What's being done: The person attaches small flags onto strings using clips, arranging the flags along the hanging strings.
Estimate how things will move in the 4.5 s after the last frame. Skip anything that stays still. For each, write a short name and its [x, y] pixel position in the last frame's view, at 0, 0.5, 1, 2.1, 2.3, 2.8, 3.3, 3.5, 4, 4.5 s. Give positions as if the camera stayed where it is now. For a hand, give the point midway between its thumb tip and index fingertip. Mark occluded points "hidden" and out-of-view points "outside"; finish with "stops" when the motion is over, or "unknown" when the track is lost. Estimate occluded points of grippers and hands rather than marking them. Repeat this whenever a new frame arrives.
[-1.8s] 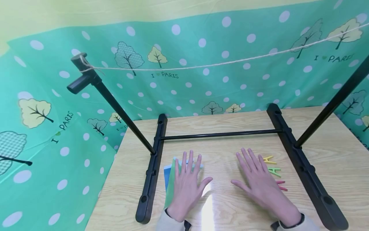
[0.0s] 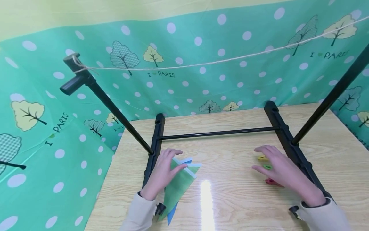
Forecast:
green triangular flag: [177, 184] [177, 184] [179, 181] [178, 182] [178, 183] [178, 184] [185, 182] [185, 180] [184, 173] [180, 165]
yellow clothespin: [263, 158] [263, 158] [263, 158] [264, 156] [264, 156] [263, 151] [264, 148] [264, 145] [262, 142] [254, 136]
left hand: [182, 160] [182, 162] [181, 163] [179, 169] [179, 168] [178, 167] [175, 167] [174, 165] [171, 160] [165, 153]
right hand: [254, 159] [261, 158] [265, 157] [266, 159] [266, 158] [266, 154] [266, 147] [266, 145] [264, 144] [258, 137]

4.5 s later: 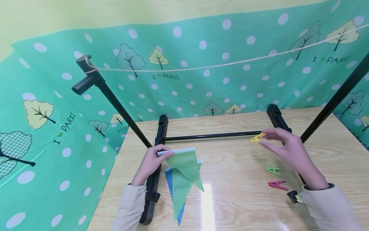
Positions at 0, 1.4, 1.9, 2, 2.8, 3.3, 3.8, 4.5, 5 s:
green triangular flag: [186, 164] [182, 148] [180, 143] [180, 143] [179, 134] [175, 127] [175, 120] [170, 108] [169, 103]
yellow clothespin: [258, 137] [224, 119] [208, 114] [205, 113] [186, 100] [173, 92] [164, 77] [151, 64] [152, 64]
left hand: [169, 154] [165, 142] [162, 136] [161, 134] [160, 126] [156, 118] [154, 110] [147, 97] [143, 92]
right hand: [262, 139] [225, 120] [210, 117] [207, 116] [188, 103] [174, 92] [164, 75] [147, 63] [148, 62]

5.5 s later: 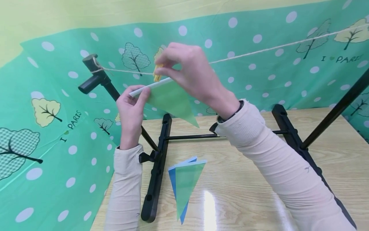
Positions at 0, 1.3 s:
left hand: [145, 87] [139, 81]

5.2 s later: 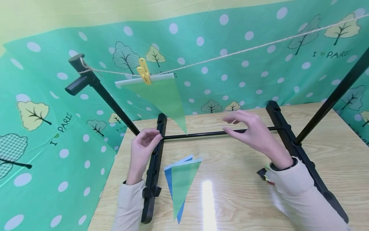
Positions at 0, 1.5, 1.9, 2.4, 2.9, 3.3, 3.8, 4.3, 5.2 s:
left hand: [157, 135] [176, 158] [177, 161] [181, 165] [180, 166] [179, 165] [176, 167] stops
right hand: [223, 126] [250, 146] [259, 153] [266, 158] [272, 161] [272, 165] [274, 170] stops

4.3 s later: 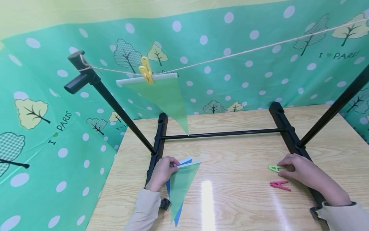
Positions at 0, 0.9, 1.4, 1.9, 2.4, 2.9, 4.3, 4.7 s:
green triangular flag: [181, 184] [182, 184] [182, 184] [184, 184] [184, 185] [186, 182] [192, 170] [195, 167]
green clothespin: [276, 169] [276, 168] [276, 166] [276, 163] [277, 159] [278, 154] [271, 138] [270, 135]
left hand: [177, 169] [177, 170] [177, 170] [178, 169] [179, 168] [180, 166] [185, 159] [187, 156]
right hand: [278, 172] [278, 171] [278, 170] [278, 167] [278, 162] [279, 156] [271, 140] [270, 136]

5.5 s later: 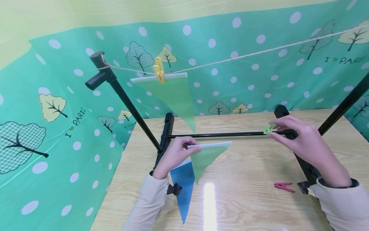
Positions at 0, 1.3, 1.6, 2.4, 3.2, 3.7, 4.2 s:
green triangular flag: [205, 158] [222, 146] [225, 141] [224, 127] [225, 118] [224, 111] [223, 104]
green clothespin: [269, 129] [263, 113] [261, 109] [259, 98] [255, 86] [252, 80] [248, 73]
left hand: [199, 149] [215, 139] [217, 133] [215, 120] [214, 111] [214, 101] [214, 93]
right hand: [270, 131] [264, 115] [262, 110] [263, 101] [260, 86] [257, 79] [254, 70]

